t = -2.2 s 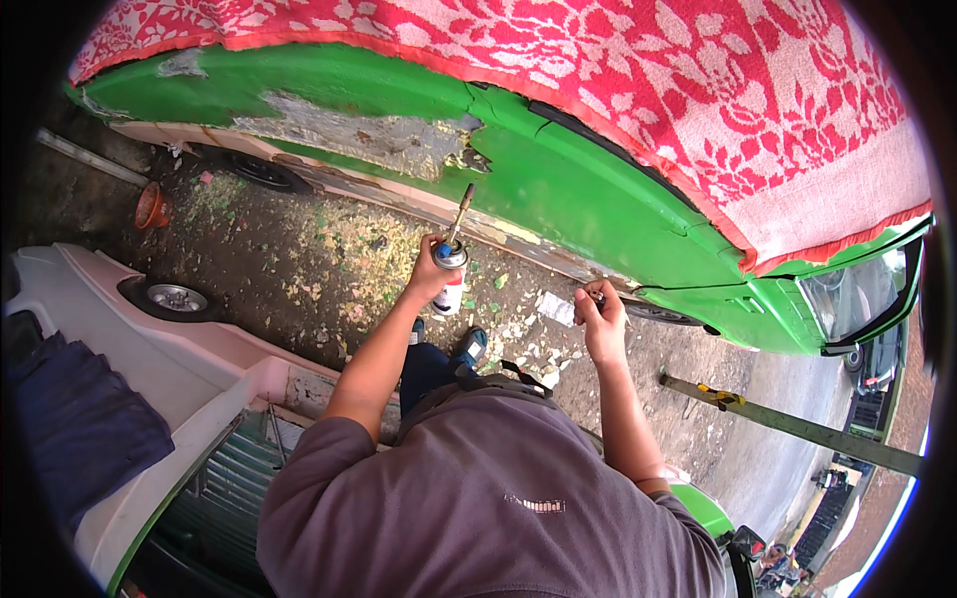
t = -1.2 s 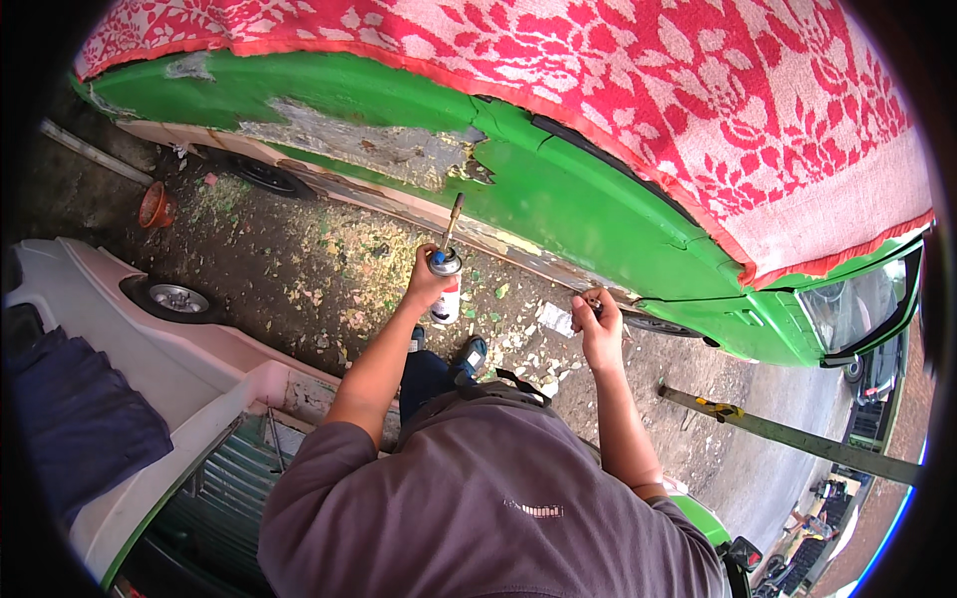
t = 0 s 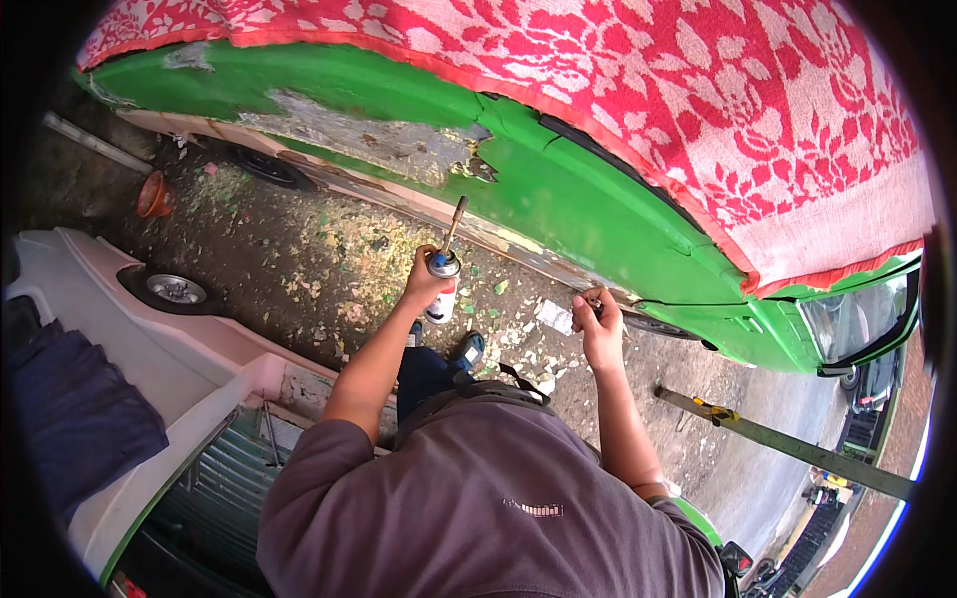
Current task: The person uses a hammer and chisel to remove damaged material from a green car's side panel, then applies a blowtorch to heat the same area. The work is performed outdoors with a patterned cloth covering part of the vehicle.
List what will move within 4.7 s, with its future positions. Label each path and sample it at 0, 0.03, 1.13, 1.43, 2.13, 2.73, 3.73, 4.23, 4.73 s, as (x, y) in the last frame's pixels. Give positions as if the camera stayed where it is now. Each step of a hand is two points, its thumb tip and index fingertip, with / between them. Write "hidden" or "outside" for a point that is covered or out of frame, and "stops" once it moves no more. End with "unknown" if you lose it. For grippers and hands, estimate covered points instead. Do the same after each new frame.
small metal chisel scraper: (594, 305) (593, 305) (585, 299) (583, 300) (575, 293) (578, 293) (578, 297) (580, 298) (588, 299)
right hand: (576, 299)/(579, 306) (576, 299)/(579, 306) (568, 294)/(573, 300) (566, 295)/(570, 300) (557, 291)/(562, 295) (560, 289)/(565, 295) (559, 293)/(564, 298) (561, 295)/(566, 299) (570, 294)/(574, 301)

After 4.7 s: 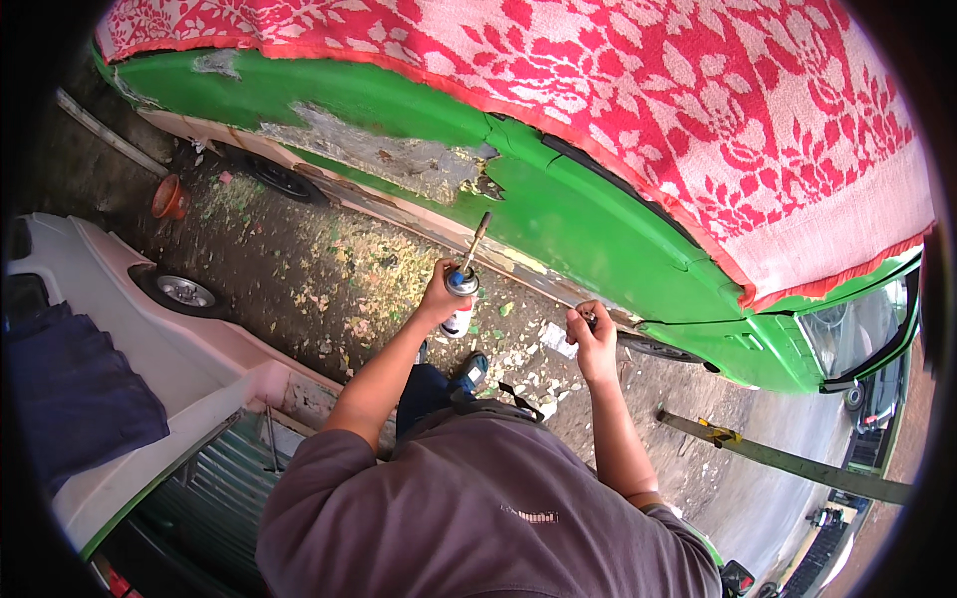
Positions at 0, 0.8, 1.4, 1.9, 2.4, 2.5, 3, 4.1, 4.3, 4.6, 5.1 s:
gas canister blowtorch: (462, 284) (472, 264) (471, 258) (473, 260) (469, 264) (468, 264) (467, 262) (469, 254) (459, 250) (466, 251) (433, 237)
left hand: (474, 299)/(456, 267) (484, 284)/(467, 244) (484, 278)/(467, 237) (485, 280)/(467, 238) (481, 283)/(465, 244) (480, 283)/(463, 244) (481, 279)/(463, 242) (481, 271)/(464, 231) (473, 267)/(455, 228) (478, 267)/(460, 227) (446, 250)/(425, 215)

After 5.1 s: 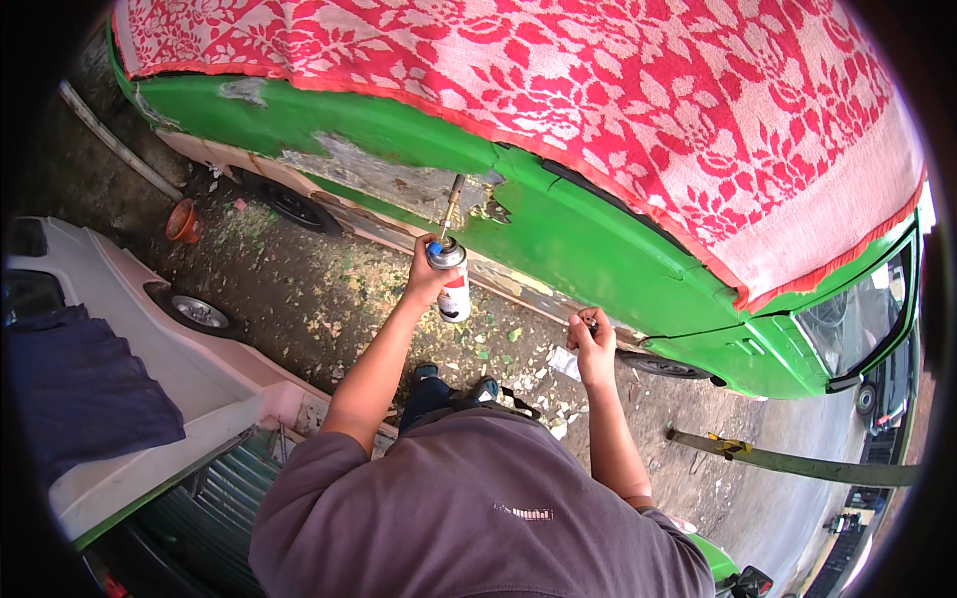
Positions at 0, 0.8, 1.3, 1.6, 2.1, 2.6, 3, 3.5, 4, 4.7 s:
gas canister blowtorch: (447, 259) (402, 270) (347, 254) (344, 249) (350, 246) (347, 246) (351, 253) (384, 268) (399, 275) (349, 290)
small metal chisel scraper: (591, 324) (543, 295) (460, 254) (431, 247) (419, 242) (419, 242) (423, 247) (454, 269) (475, 283) (420, 257)
left hand: (460, 270)/(439, 238) (417, 280)/(393, 253) (360, 265)/(340, 242) (355, 258)/(340, 239) (359, 256)/(348, 236) (357, 254)/(345, 235) (361, 262)/(349, 241) (388, 282)/(382, 257) (404, 288)/(399, 263) (362, 300)/(341, 277)
right hand: (573, 317)/(576, 323) (525, 289)/(528, 296) (440, 252)/(447, 258) (412, 244)/(420, 250) (401, 239)/(409, 247) (401, 239)/(409, 247) (406, 244)/(413, 250) (437, 263)/(443, 271) (456, 275)/(462, 283) (416, 262)/(415, 254)

